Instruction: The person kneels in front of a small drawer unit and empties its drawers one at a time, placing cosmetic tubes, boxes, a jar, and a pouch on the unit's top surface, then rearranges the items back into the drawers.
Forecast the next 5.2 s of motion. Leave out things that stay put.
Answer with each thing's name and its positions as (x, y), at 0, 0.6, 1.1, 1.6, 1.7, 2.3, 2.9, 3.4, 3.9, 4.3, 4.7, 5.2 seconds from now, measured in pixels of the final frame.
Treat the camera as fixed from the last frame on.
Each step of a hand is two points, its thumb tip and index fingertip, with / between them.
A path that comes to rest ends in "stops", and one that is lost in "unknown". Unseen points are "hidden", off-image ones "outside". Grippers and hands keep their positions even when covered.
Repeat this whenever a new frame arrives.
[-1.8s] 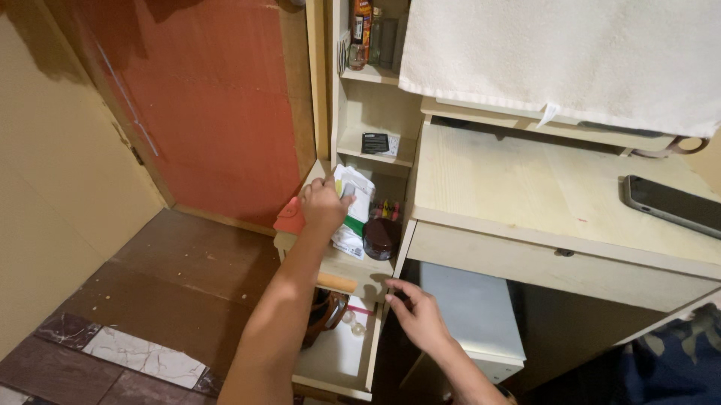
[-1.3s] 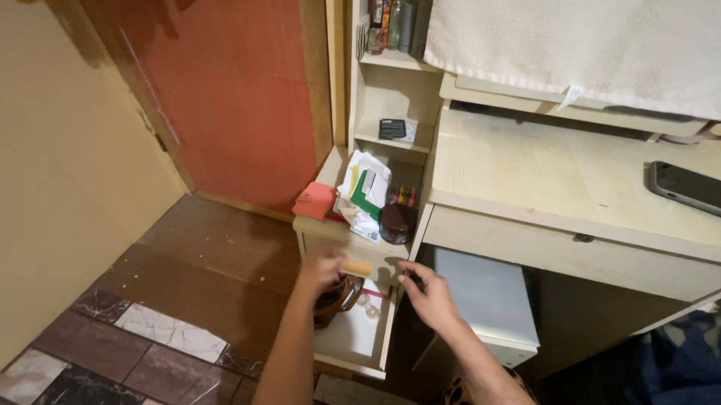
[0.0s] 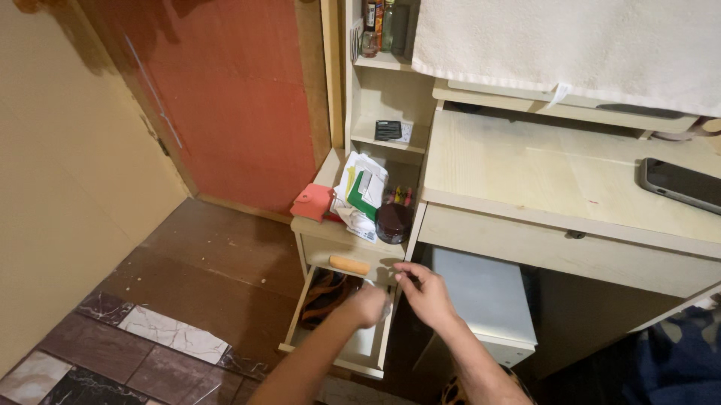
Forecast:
small round gold pieces: hidden (378, 196) (386, 193) (394, 190) (396, 189) (395, 194) (395, 194) (395, 194) (395, 194) (395, 194) (395, 194) hidden
pink and white box: (374, 290) (374, 290) (374, 290) (374, 290) (374, 290) (374, 290) (374, 290) (375, 291) (359, 304) (343, 291) (361, 239) (391, 203)
left hand: (382, 312)/(382, 311) (389, 205)/(382, 191) (398, 192)/(397, 186) (391, 198)/(395, 186) (389, 189)/(392, 174) (316, 245)/(312, 244) (380, 295)/(368, 271) (378, 298)/(363, 281) (368, 310)/(343, 296) (354, 298)/(324, 290) (373, 254)/(341, 237) (398, 216)/(374, 195)

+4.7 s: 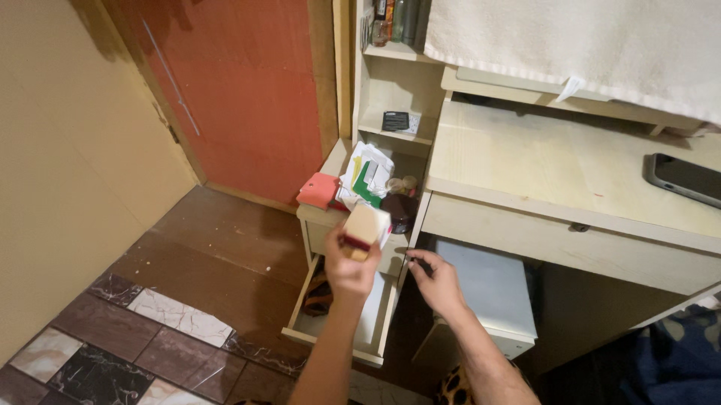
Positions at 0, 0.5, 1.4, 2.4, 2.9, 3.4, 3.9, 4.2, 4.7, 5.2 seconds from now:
pink and white box: (366, 227) (396, 194) stops
brown zip pouch with tan handles: (318, 294) (318, 294) (337, 284) (341, 303) (351, 306) (351, 285) (362, 299) (374, 298) (373, 299) (381, 275)
metal nail clipper: hidden hidden hidden hidden hidden (362, 281) (364, 287) (373, 284) (370, 290) (347, 256)
left hand: (377, 244)/(346, 227) (403, 208)/(380, 186) (345, 296)/(321, 265) (346, 306)/(343, 298) (342, 263)/(346, 269) (292, 247)/(298, 251) (330, 253)/(321, 236) (367, 285)/(370, 274) (374, 294)/(371, 282) (351, 264)/(344, 251)
right hand: (411, 264)/(410, 252) (410, 266)/(409, 255) (403, 271)/(401, 259) (371, 291)/(379, 272) (381, 302)/(382, 274) (396, 293)/(384, 276) (404, 292)/(398, 270) (406, 291)/(400, 268) (409, 295)/(405, 275) (425, 283)/(423, 258)

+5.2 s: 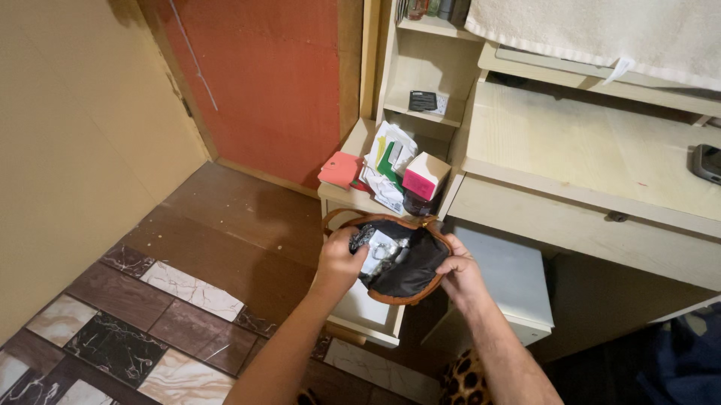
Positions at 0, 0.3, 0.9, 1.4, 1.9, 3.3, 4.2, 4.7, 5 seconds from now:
brown zip pouch with tan handles: (397, 259) (405, 255) (393, 258) (379, 260) (375, 260) (375, 276) (377, 295) (381, 317) (376, 319)
metal nail clipper: (362, 239) (369, 239) (357, 229) (357, 231) (347, 235) hidden hidden hidden hidden
left hand: (365, 246)/(358, 233) (370, 249)/(362, 233) (364, 239)/(362, 226) (361, 238)/(355, 220) (348, 243)/(343, 224) (342, 227)/(334, 219) (360, 253)/(377, 259) (375, 262)/(388, 275) (376, 272)/(385, 281)
right hand: (439, 269)/(438, 244) (451, 270)/(447, 237) (429, 273)/(419, 241) (401, 270)/(400, 256) (407, 279)/(398, 255) (416, 272)/(406, 263) (409, 270)/(398, 257) (402, 255)/(391, 260) (400, 262)/(392, 266)

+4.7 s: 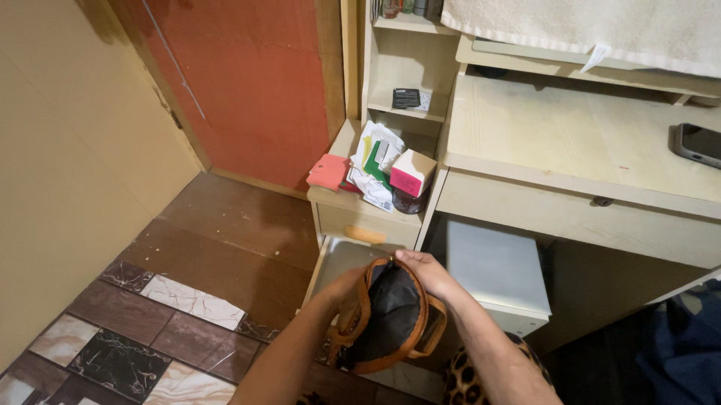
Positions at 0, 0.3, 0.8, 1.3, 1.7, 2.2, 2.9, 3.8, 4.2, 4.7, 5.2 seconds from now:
brown zip pouch with tan handles: (382, 316) (377, 318) (375, 317) (368, 309) (374, 306) (388, 285) (365, 261) (373, 239) (363, 202) (356, 135) (362, 155)
left hand: (373, 262)/(387, 274) (374, 272)/(385, 280) (373, 268)/(382, 281) (377, 262)/(381, 285) (363, 255)/(368, 257) (377, 267)/(377, 261) (331, 228)/(332, 226) (350, 242)/(335, 214) (333, 213)/(330, 203) (339, 138)/(332, 134) (352, 149)/(321, 135)
right hand: (399, 252)/(389, 259) (397, 260)/(390, 264) (397, 269)/(394, 268) (397, 250)/(397, 249) (393, 263)/(390, 261) (394, 269)/(392, 264) (409, 252)/(405, 252) (405, 251)/(408, 224) (425, 232)/(426, 214) (425, 235)/(424, 220) (427, 238)/(426, 224)

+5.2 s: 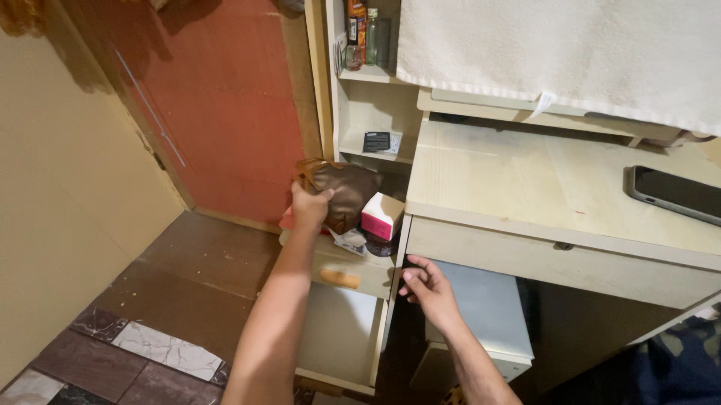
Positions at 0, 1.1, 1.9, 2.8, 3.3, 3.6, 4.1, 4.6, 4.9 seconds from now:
brown zip pouch with tan handles: (344, 192) (347, 190) (347, 190) (347, 194) (347, 194) (353, 184) (346, 175) (315, 227) (300, 272)
left hand: (333, 186)/(303, 173) (314, 280)/(300, 263) (291, 368)/(294, 335) (313, 183)/(306, 193) (328, 189)/(313, 193) (336, 171)/(327, 167) (318, 164)/(319, 160) (274, 225)/(277, 214) (264, 277)/(264, 265)
right hand: (409, 275)/(409, 260) (370, 346)/(370, 331) (363, 384)/(354, 373) (391, 315)/(389, 307) (396, 310)/(392, 302) (395, 312)/(392, 304) (392, 315)/(389, 307) (351, 304)/(343, 293) (321, 309)/(315, 298)

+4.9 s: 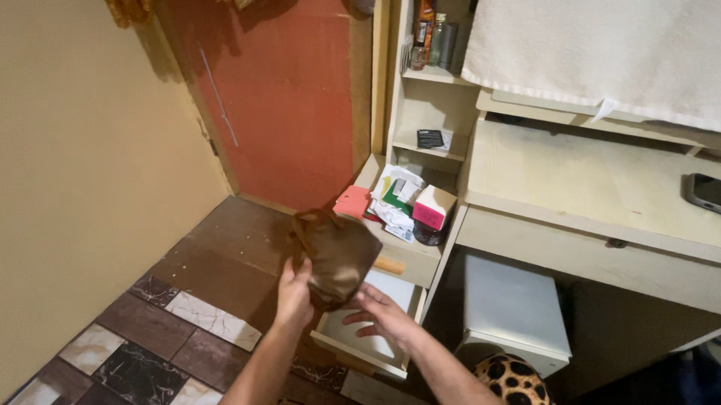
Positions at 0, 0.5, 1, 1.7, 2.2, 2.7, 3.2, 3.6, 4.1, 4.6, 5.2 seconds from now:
pink and white box: (433, 208) (433, 208) (433, 208) (433, 208) (433, 208) (433, 208) (433, 208) (433, 208) (431, 213) (423, 206) (389, 323)
brown zip pouch with tan handles: (339, 259) (340, 301) (358, 315) (365, 306) (365, 309) (366, 306) stops
left hand: (306, 260)/(306, 250) (308, 285)/(319, 284) (340, 298)/(330, 280) (352, 299)/(355, 293) (354, 306)/(355, 282) (359, 316)/(355, 302) (354, 309)/(349, 279) (393, 240)/(398, 228) (407, 217)/(425, 188) (409, 217)/(417, 183) (373, 342)/(386, 308)
right hand: (359, 294)/(351, 284) (359, 316)/(356, 315) (372, 325)/(371, 326) (364, 314)/(375, 288) (363, 314)/(390, 277) (367, 322)/(390, 290) (387, 314)/(399, 282) (407, 308)/(406, 289) (419, 310)/(418, 295) stops

